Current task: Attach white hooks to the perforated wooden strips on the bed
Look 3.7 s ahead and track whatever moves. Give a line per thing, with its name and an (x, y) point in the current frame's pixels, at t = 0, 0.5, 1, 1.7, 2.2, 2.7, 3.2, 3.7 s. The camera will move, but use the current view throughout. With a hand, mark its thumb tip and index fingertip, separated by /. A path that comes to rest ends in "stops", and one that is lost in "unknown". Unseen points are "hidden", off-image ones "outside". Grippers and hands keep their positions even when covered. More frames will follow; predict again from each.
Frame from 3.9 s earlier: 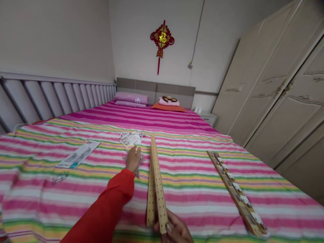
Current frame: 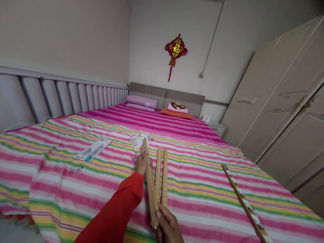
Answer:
perforated wooden strip: (150, 181) (154, 192) (175, 186) (172, 180) stops
perforated wooden strip: (242, 200) (242, 200) (242, 200) (242, 200) (246, 200) (243, 202) (193, 178) (160, 167)
left hand: (148, 150)/(148, 154) (144, 149)/(146, 155) (147, 153)/(142, 151) (175, 195)/(178, 184) (174, 196)/(176, 184) (175, 196)/(177, 185) (173, 187)/(171, 179) unknown

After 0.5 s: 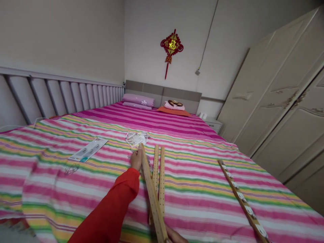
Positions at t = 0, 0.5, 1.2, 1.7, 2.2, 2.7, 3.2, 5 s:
perforated wooden strip: (151, 189) (172, 183) (169, 177) stops
perforated wooden strip: (240, 197) (240, 197) (240, 197) (240, 193) (238, 194) (190, 174) (157, 165) (155, 176)
left hand: (140, 148)/(142, 153) (144, 151)/(139, 150) (172, 191)/(174, 181) (171, 192)/(173, 181) (172, 192)/(174, 181) (169, 184)/(168, 176) unknown

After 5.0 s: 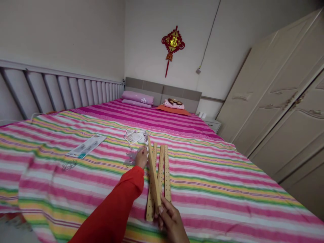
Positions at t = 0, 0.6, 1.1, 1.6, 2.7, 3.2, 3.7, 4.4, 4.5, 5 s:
perforated wooden strip: (153, 173) (155, 180) (157, 184) (182, 178) (176, 179) stops
right hand: (160, 206)/(155, 195) (165, 217)/(160, 204) (170, 224)/(165, 209) (192, 213)/(187, 201) (186, 211)/(179, 199) (186, 212)/(178, 200) outside/(177, 236) (275, 225)/(244, 241) (253, 214)/(235, 237) (209, 208)/(207, 233)

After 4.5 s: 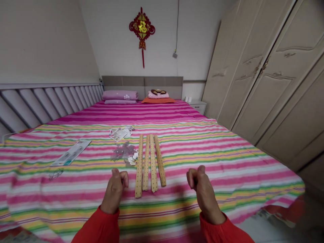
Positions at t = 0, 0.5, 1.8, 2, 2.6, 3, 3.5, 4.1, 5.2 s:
white adhesive hook: hidden (131, 160) (130, 159) (127, 159) (129, 166) (127, 168) (139, 169) (160, 172) (164, 172)
left hand: (114, 169)/(125, 187) (134, 169)/(134, 167) (128, 159)/(127, 159) (125, 161)/(124, 160) (128, 168)/(127, 167) (127, 170)/(125, 169) (138, 171)/(135, 169) (161, 171)/(157, 172) (166, 172)/(162, 173)
right hand: (203, 166)/(193, 187) (179, 173)/(180, 192) (171, 179)/(171, 194) (169, 179)/(170, 194) (137, 175)/(134, 163) (134, 174)/(130, 163) (166, 174)/(168, 180) (162, 181)/(164, 182) (167, 179)/(169, 176)

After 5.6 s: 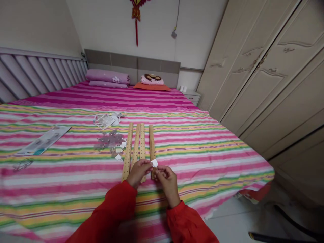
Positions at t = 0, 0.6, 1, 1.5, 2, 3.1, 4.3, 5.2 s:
white adhesive hook: (154, 163) (155, 168) stops
white adhesive hook: (118, 157) (118, 157) (118, 157) (118, 157) (118, 157) (118, 157) (115, 155) (153, 157)
left hand: (155, 163)/(151, 164) (154, 167)/(152, 165) (151, 168)/(153, 167) (148, 174)/(158, 169) (148, 175)/(157, 170) (147, 177)/(155, 170) (115, 156)/(113, 161) (152, 158)/(151, 159)
right hand: (156, 170)/(157, 169) (155, 174)/(154, 177) (155, 174)/(154, 178) (155, 174)/(154, 178) (155, 173)/(155, 174) (155, 165)/(158, 168) (158, 162)/(159, 167) (153, 154)/(155, 155)

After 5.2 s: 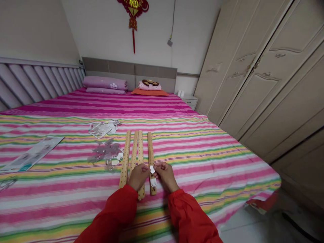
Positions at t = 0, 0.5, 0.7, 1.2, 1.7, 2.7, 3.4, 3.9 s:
white adhesive hook: (120, 156) (120, 156) (120, 156) (120, 156) (120, 156) (119, 157) (137, 164) (152, 159)
left hand: (151, 170)/(150, 171) (149, 170)/(150, 172) (149, 172)/(150, 171) (150, 172)/(151, 165) (150, 174)/(152, 170) (114, 157)/(115, 157) (134, 165)/(136, 161) (152, 159)/(151, 159)

